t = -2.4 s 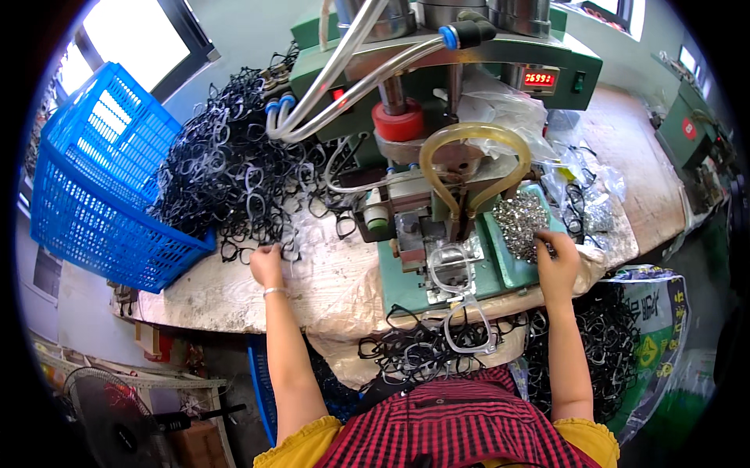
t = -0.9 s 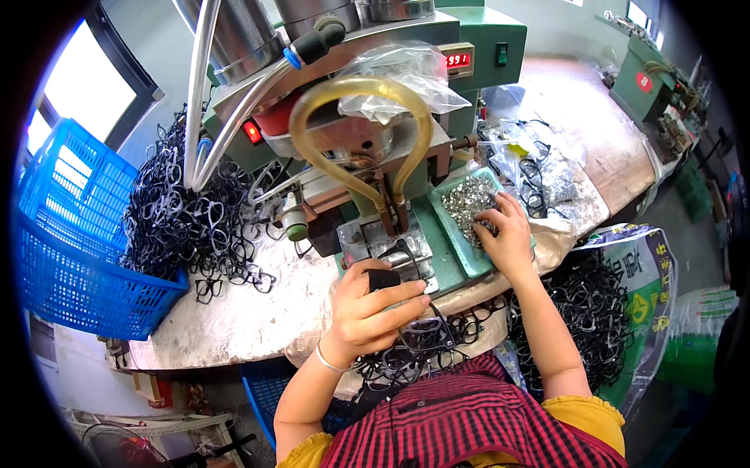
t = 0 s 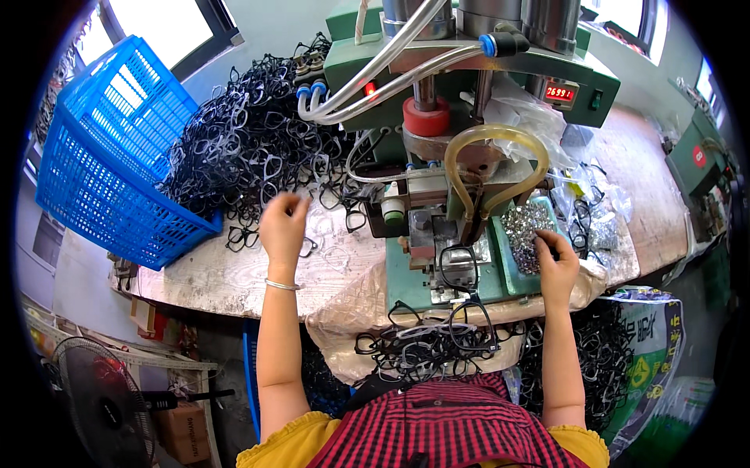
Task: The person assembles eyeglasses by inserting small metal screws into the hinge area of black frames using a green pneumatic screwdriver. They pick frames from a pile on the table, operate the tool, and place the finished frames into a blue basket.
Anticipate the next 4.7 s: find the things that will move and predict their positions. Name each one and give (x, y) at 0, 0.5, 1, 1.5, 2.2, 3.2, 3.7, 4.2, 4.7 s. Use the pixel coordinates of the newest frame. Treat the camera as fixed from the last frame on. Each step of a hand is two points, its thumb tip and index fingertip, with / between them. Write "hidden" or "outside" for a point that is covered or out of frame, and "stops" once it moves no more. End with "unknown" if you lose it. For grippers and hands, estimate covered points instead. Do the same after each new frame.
clear gray eyeglass frame: hidden (315, 245) (325, 233) (458, 306) (458, 304) (458, 304) (458, 304) hidden hidden
black eyeglass frame: hidden hidden hidden (311, 244) (311, 244) (314, 236) (365, 230) (475, 298) (468, 298)
left hand: (309, 202)/(298, 203) (323, 232)/(322, 234) (328, 234)/(337, 217) (463, 310)/(476, 301) (339, 392)/(350, 370) (322, 241)/(318, 237) (389, 221)/(381, 208) (466, 305)/(478, 297) (441, 311)/(433, 300)
right hand: (538, 242)/(539, 234) (525, 259)/(525, 248) (471, 240)/(489, 204) (523, 246)/(532, 232) (549, 252)/(551, 248) (512, 242)/(514, 232) (475, 239)/(488, 207) (512, 244)/(515, 228) (544, 246)/(547, 241)

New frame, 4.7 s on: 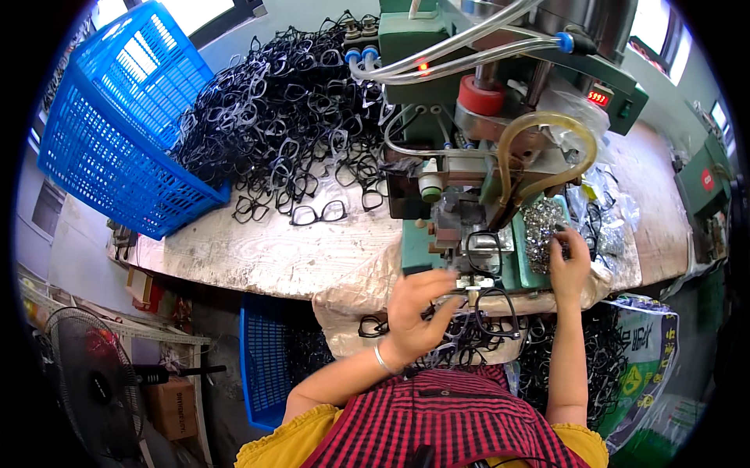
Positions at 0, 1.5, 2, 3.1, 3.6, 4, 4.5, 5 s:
black eyeglass frame: (318, 213) (351, 221) (490, 282) (488, 283) (488, 283) (488, 283) hidden hidden
clear gray eyeglass frame: hidden hidden hidden hidden (329, 178) (314, 172) (284, 160) (486, 288)
small black block: hidden (358, 215) (463, 251) hidden hidden hidden hidden hidden
left hand: (460, 296)/(455, 284) (321, 212)/(325, 200) (478, 296)/(491, 286) (395, 214)/(391, 215) (331, 200)/(337, 191) (333, 199)/(332, 192) (270, 159)/(286, 177) (490, 249)/(495, 285)
right hand: (556, 241)/(560, 237) (502, 226)/(522, 196) (530, 234)/(539, 221) (540, 231)/(541, 226) (550, 250)/(552, 242) (497, 225)/(511, 203) (533, 259)/(543, 235) (551, 235)/(556, 232)

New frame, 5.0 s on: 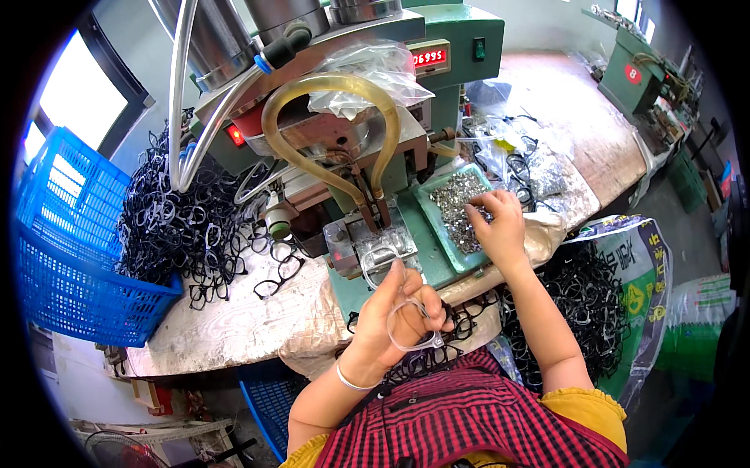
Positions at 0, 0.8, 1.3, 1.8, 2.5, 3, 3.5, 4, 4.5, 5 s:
black eyeglass frame: (279, 276) (279, 276) (276, 278) (280, 280) (264, 291) (373, 340) (368, 315) (256, 262) (252, 264) (257, 317)
small black block: hidden hidden hidden hidden hidden (372, 274) (348, 304) (328, 292) (302, 276) (270, 255)
left hand: (392, 258)/(409, 292) (230, 303)/(229, 300) (273, 306)/(269, 286) (267, 297)/(264, 289) (260, 284)/(267, 287) (408, 310)/(406, 304) (395, 344)/(369, 306) (242, 253)/(263, 269) (259, 268)/(255, 254) (217, 301)/(256, 301)
right hand: (473, 209)/(476, 204) (468, 198)/(467, 190) (512, 236)/(512, 229) (402, 231)/(409, 201) (464, 245)/(467, 223) (468, 216)/(471, 214) (475, 210)/(476, 205) (479, 205)/(479, 198) (463, 234)/(461, 224) (393, 234)/(404, 192)

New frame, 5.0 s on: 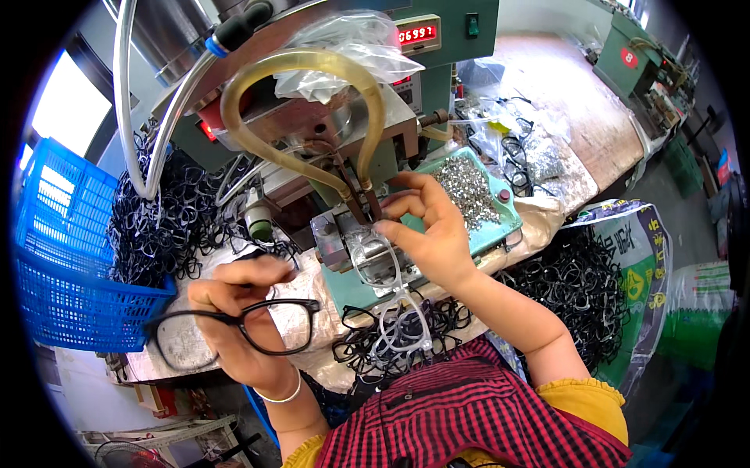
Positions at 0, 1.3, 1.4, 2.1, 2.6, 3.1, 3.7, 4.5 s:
black eyeglass frame: (237, 326) (393, 293) (393, 293) (393, 293) (393, 293) hidden hidden hidden
black eyeglass frame: hidden (230, 291) (230, 291) (241, 262) (235, 276) (396, 287) (406, 286) (406, 286)
black eyeglass frame: hidden hidden hidden hidden hidden (234, 292) (234, 292) (232, 260)
small black block: (248, 257) hidden hidden hidden hidden (354, 274) hidden hidden
left hand: (198, 311)/(237, 307) (250, 310)/(248, 308) (246, 303)/(243, 302) (251, 249)/(253, 258) (240, 274)/(239, 255) (397, 299)/(403, 290) (203, 326)/(189, 317) (235, 268)/(237, 260)
right hand: (381, 225)/(392, 180) (471, 191)/(468, 184) (466, 187)/(462, 181) (452, 219)/(449, 208) (380, 227)/(386, 190) (465, 205)/(469, 195) (496, 190)/(494, 182) (476, 221)/(475, 212)

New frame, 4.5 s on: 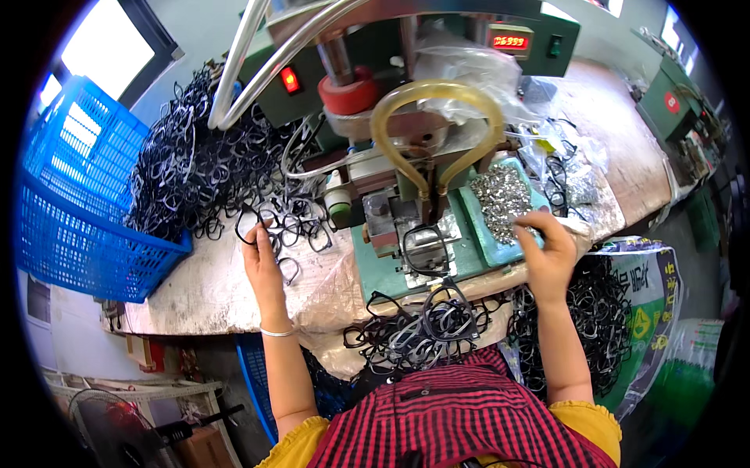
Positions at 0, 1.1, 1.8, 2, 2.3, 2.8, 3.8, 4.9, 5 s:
black eyeglass frame: (260, 226) (434, 280) (435, 282) (435, 282) (435, 282) (435, 282) hidden hidden hidden
black eyeglass frame: (282, 257) (282, 257) (282, 257) (282, 257) (281, 257) (301, 255) (319, 244) (408, 285) (427, 282)
small black block: hidden (403, 257) hidden hidden hidden hidden (308, 240) (374, 259) (396, 262)
left hand: (262, 235)/(265, 226) (436, 291)/(445, 279) (214, 284)/(210, 275) (257, 241)/(249, 239) (278, 253)/(277, 259) (285, 241)/(286, 238) (276, 251)/(284, 230) (410, 290)/(421, 281) (431, 298)/(446, 286)
right hand: (519, 231)/(520, 222) (501, 217)/(505, 203) (529, 198)/(527, 193) (497, 186)/(496, 179) (536, 230)/(537, 223) (453, 214)/(461, 195) (485, 181)/(473, 173) (469, 218)/(469, 182) (497, 210)/(502, 194)

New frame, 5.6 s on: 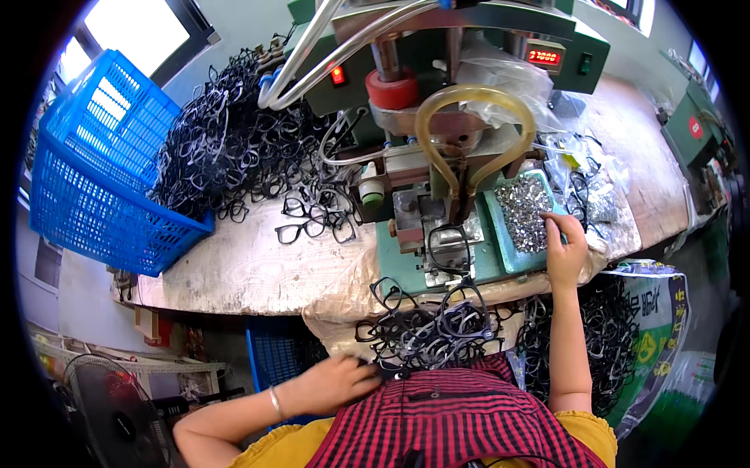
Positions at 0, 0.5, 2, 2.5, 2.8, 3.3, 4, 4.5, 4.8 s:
black eyeglass frame: (301, 230) (301, 230) (459, 280) (451, 282) (451, 282) (451, 282) (451, 282) hidden hidden
black eyeglass frame: hidden hidden (310, 220) (310, 220) (310, 220) (312, 240) (326, 236) (441, 284) (438, 281)
small black block: hidden hidden (421, 259) hidden hidden hidden (314, 234) (420, 259) (420, 258)
left hand: (359, 393)/(380, 381) (361, 394)/(367, 387) (450, 293)/(461, 289) (428, 369)/(419, 320) (260, 224)/(261, 221) (305, 239)/(298, 249) (296, 241)/(300, 230) (448, 294)/(457, 285) (453, 289)/(461, 282)
right hand: (548, 221)/(545, 214) (517, 211)/(518, 202) (516, 221)/(521, 210) (517, 208)/(516, 204) (534, 203)/(532, 196) (556, 245)/(559, 237) (458, 218)/(472, 186) (512, 219)/(518, 205) (509, 222)/(512, 215)

